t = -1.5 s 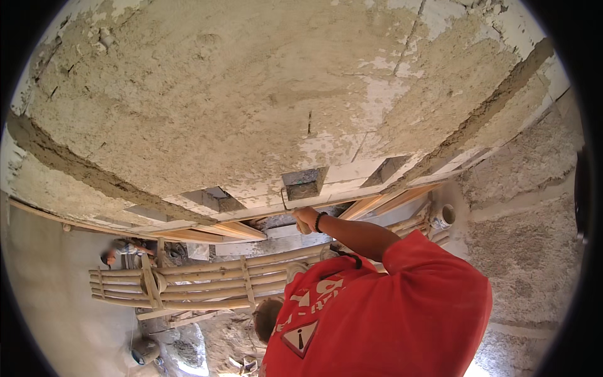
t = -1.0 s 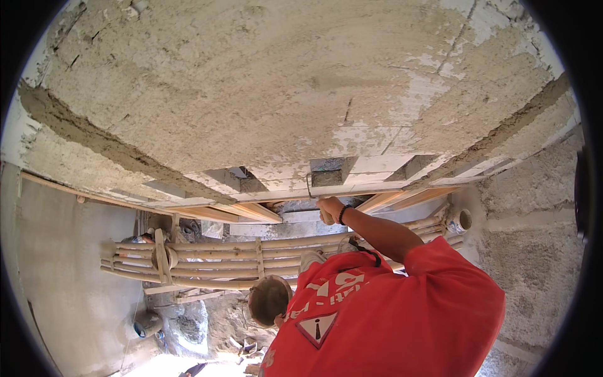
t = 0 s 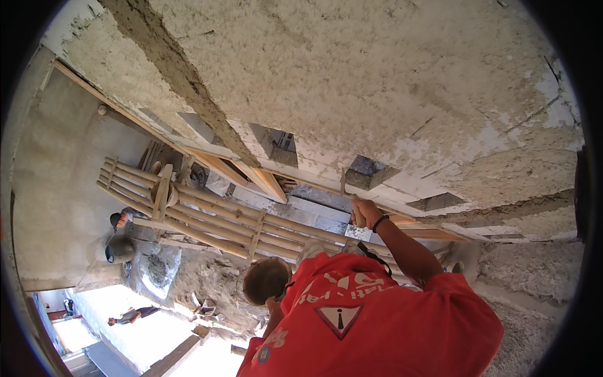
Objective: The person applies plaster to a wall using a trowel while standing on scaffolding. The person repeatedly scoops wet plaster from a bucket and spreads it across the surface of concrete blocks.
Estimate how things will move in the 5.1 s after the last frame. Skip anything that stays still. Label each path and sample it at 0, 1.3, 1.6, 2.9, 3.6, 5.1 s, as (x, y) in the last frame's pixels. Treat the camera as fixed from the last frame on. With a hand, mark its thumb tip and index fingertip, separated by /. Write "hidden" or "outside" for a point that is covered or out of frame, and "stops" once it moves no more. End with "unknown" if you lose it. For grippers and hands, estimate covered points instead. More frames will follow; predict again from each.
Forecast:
metal trowel with wooden handle: (346, 193) (358, 189) (352, 191) (320, 184) (299, 178) (218, 169)
small plaster bucket: (267, 281) (268, 276) (271, 278) (263, 302) (234, 301) (158, 252)
left hand: (280, 295)/(276, 296) (274, 291)/(271, 293) (278, 292)/(275, 293) (285, 307)/(280, 308) (253, 307)/(251, 307) (170, 264)/(169, 267)
right hand: (350, 200)/(351, 208) (369, 201)/(369, 207) (362, 204)/(363, 210) (333, 199)/(335, 193) (310, 186)/(313, 180) (216, 180)/(225, 176)

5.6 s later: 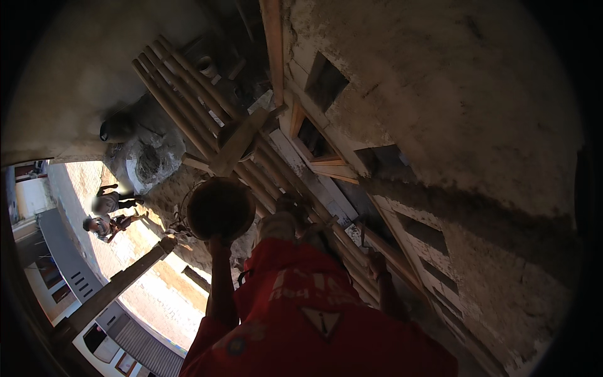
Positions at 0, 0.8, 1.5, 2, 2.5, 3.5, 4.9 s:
metal trowel with wooden handle: (366, 245) (354, 224) (292, 83) (296, 78) (298, 27) (292, 125) (322, 133)
small plaster bucket: (220, 209) (238, 167) (205, 152) (201, 142) (210, 136) (255, 120) (296, 140)
left hand: (228, 237)/(219, 234) (230, 199)/(224, 192) (193, 175)/(185, 167) (186, 164)/(183, 157) (193, 163)/(187, 152) (223, 140)/(224, 120) (259, 139)/(269, 119)
right hand: (365, 251)/(368, 253) (360, 220)/(361, 221) (297, 93)/(294, 101) (300, 85)/(298, 94) (299, 52)/(305, 55) (300, 146)/(304, 129) (315, 160)/(319, 160)

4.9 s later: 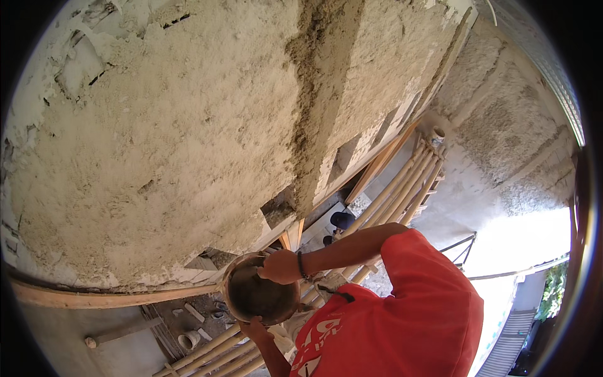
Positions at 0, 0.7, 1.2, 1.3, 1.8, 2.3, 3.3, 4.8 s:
metal trowel with wooden handle: (253, 274) (260, 267) (261, 279) (254, 269) (259, 271) (294, 270) (262, 266) (272, 270)
small plaster bucket: (260, 289) (264, 282) (262, 282) (262, 283) (264, 286) (262, 286) (262, 285) (280, 289)
left hand: (258, 319)/(242, 309) (262, 311)/(244, 300) (261, 312)/(248, 305) (263, 311)/(250, 303) (267, 309)/(254, 301) (273, 304)/(250, 299) (274, 307)/(259, 304) (282, 305)/(267, 305)
right hand: (274, 281)/(275, 277) (279, 273)/(278, 268) (285, 279)/(283, 277) (279, 276)/(274, 273) (278, 267)/(274, 265) (302, 270)/(296, 271) (274, 258)/(261, 261) (283, 266)/(278, 265)

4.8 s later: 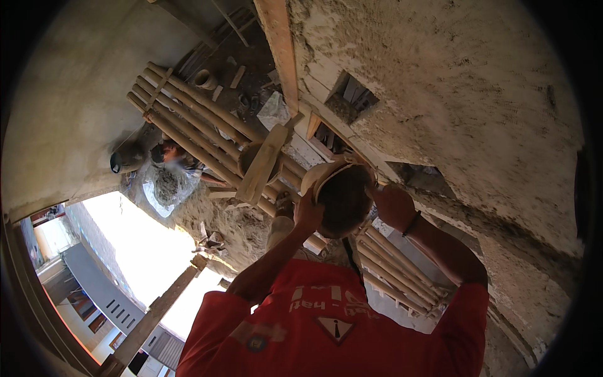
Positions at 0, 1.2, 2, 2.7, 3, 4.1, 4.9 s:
metal trowel with wooden handle: (366, 189) (329, 174) (314, 165) (322, 166) (318, 171) (319, 171) (318, 162)
small plaster bucket: (339, 198) (315, 177) (305, 171) (317, 173) (308, 174) (311, 170) (307, 165)
left hand: (320, 205)/(313, 183) (307, 188)/(300, 178) (297, 182)/(292, 173) (301, 181)/(296, 175) (299, 183)/(294, 174) (301, 179)/(298, 167) (299, 173)/(294, 161)
right hand: (375, 204)/(372, 196) (333, 179)/(334, 178) (315, 179)/(317, 177) (320, 178)/(323, 177) (331, 175)/(330, 172) (332, 180)/(332, 171) (334, 174)/(336, 165)

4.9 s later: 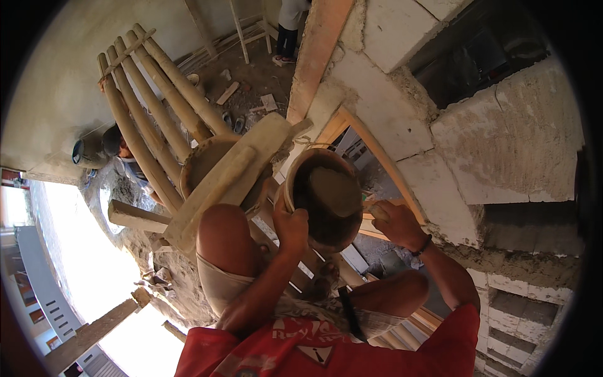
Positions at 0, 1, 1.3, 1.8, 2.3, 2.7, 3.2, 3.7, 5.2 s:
metal trowel with wooden handle: (344, 196) (330, 152) (328, 121) (367, 170) (353, 208) (330, 191) (345, 166) (357, 110) (332, 188)
small plaster bucket: (322, 199) (318, 211) (318, 212) (317, 213) (326, 195) (322, 178) (319, 167) (308, 174) (328, 174)
left hand: (303, 214)/(295, 187) (304, 221)/(290, 198) (306, 224)/(292, 201) (302, 222)/(290, 195) (309, 209)/(302, 169) (293, 184)/(293, 150) (289, 174)/(287, 146) (281, 184)/(280, 150) (299, 186)/(299, 151)
right hand: (375, 224)/(377, 207) (387, 186)/(384, 155) (382, 136)/(374, 122) (415, 188)/(407, 166) (371, 221)/(363, 206) (364, 220)/(362, 201) (385, 199)/(385, 178) (416, 137)/(405, 125) (362, 216)/(365, 200)

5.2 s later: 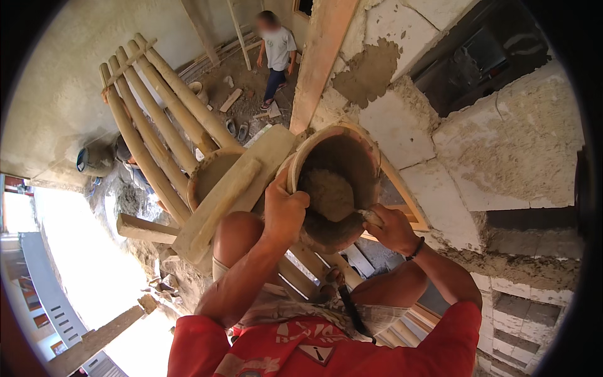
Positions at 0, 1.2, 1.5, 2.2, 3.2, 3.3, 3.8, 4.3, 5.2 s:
metal trowel with wooden handle: (337, 199) (502, 23) (409, 143) (344, 212) (370, 164) (384, 139) (478, 29) (381, 182) (368, 185)
left hand: (305, 200)/(305, 164) (302, 198)/(303, 165) (301, 197)/(301, 165) (316, 201)/(317, 163) (304, 194)/(303, 159) (304, 192)/(304, 156) (305, 196)/(308, 162) (305, 196)/(306, 162) (315, 200)/(319, 159)
right hand: (366, 225)/(369, 210) (509, 69)/(506, 56) (454, 179)/(446, 156) (369, 228)/(363, 210) (408, 209)/(413, 185) (435, 196)/(442, 163) (515, 66)/(506, 53) (435, 209)/(428, 179) (406, 213)/(398, 194)

